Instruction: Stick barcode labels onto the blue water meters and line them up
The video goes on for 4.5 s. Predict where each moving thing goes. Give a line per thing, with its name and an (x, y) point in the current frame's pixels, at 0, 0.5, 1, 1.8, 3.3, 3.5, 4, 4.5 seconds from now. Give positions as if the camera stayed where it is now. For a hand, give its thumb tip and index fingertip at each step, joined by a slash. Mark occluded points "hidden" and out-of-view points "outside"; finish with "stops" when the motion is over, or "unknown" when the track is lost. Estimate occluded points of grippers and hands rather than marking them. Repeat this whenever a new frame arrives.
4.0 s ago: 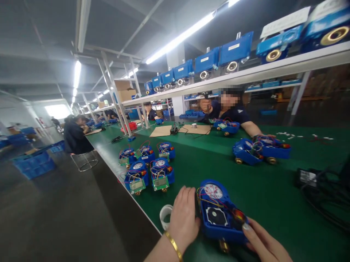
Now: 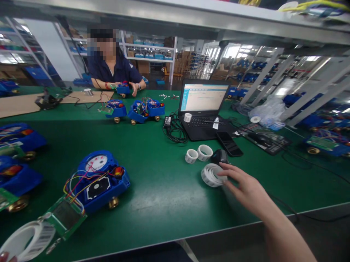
small roll of barcode labels: (191, 156) (191, 156) (166, 170) (155, 176) (158, 177) stops
right hand: (224, 178)/(217, 175) (200, 155)/(194, 154) (174, 170)/(175, 173) (166, 173)/(167, 178) (166, 177)/(167, 184) (167, 174)/(168, 183) (169, 173)/(170, 181) (170, 172)/(171, 181)

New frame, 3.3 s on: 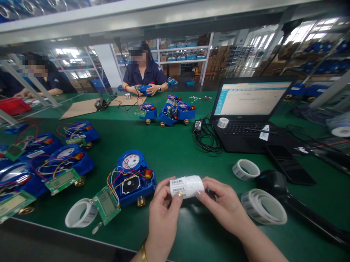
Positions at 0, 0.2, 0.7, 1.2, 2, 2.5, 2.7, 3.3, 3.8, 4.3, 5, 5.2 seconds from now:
small roll of barcode labels: (186, 187) (187, 187) (187, 186) (187, 187) (187, 193) (187, 194) (186, 193) (184, 191) (184, 187) (179, 182) (213, 180) (213, 183)
white barcode label: hidden hidden hidden hidden hidden hidden hidden hidden (196, 188) (199, 171) (205, 167) (154, 204)
left hand: (181, 192)/(181, 193) (180, 193)/(180, 194) (178, 192)/(179, 187) (178, 192)/(177, 180) (186, 191)/(186, 189) (187, 192)/(186, 188) (186, 191)/(185, 187) (184, 191)/(184, 186) (184, 196)/(185, 184) (183, 189)/(180, 179) (146, 224)/(143, 225) (127, 213)/(124, 210)
right hand: (197, 190)/(197, 198) (199, 188)/(198, 197) (201, 187)/(201, 195) (202, 185)/(202, 195) (200, 185)/(195, 187) (200, 185)/(195, 187) (200, 185)/(195, 187) (199, 186)/(195, 188) (199, 187)/(197, 192) (200, 180)/(202, 178) (210, 176)/(210, 173) (165, 199)/(164, 203)

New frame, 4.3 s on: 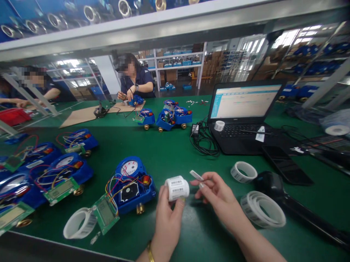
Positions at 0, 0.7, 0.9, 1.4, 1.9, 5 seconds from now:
blue water meter with wired circuit board: (132, 185) (132, 185) (134, 187) (129, 187) (130, 187) (107, 137)
small roll of barcode labels: (177, 188) (213, 181) stops
white barcode label: (196, 175) (203, 171) (155, 209) (133, 210) (131, 209) (106, 141)
left hand: (181, 195)/(178, 185) (145, 232)/(143, 234) (126, 222)/(123, 219) (122, 211)/(123, 199) (124, 209)/(121, 196) unknown
right hand: (197, 185)/(201, 183) (208, 181)/(208, 177) (163, 205)/(162, 210) (143, 208)/(139, 210) (142, 206)/(138, 208) (143, 123)/(143, 119)

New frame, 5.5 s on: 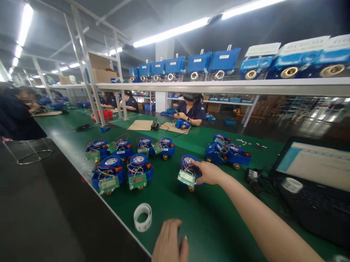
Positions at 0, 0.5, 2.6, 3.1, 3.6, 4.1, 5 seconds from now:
blue water meter with wired circuit board: (190, 170) (196, 214) (197, 207) stops
small roll of barcode labels: (309, 259) (309, 259) (277, 242) (277, 228) (272, 223) (270, 221) (271, 225)
right hand: (198, 182)/(192, 163) (218, 240)/(197, 199) (283, 250)/(273, 228) (286, 243)/(285, 224) (293, 237)/(291, 226) (295, 236)/(295, 231) (293, 239)/(287, 231)

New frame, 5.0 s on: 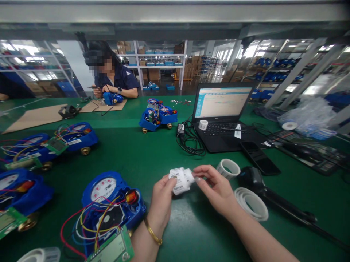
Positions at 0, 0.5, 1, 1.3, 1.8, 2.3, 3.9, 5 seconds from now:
small roll of barcode labels: (182, 180) (185, 182) (185, 182) (182, 182) (184, 184) (183, 184) hidden (204, 183)
left hand: (179, 178)/(183, 174) (183, 182)/(186, 179) (184, 181)/(186, 176) (179, 177)/(181, 176) (181, 180)/(182, 178) (181, 179)/(183, 178) (187, 229)/(178, 216) outside/(83, 248)
right hand: (197, 179)/(195, 173) (198, 177)/(198, 174) (197, 177)/(198, 172) (200, 180)/(194, 179) (199, 180)/(195, 176) (197, 181)/(192, 181) unknown

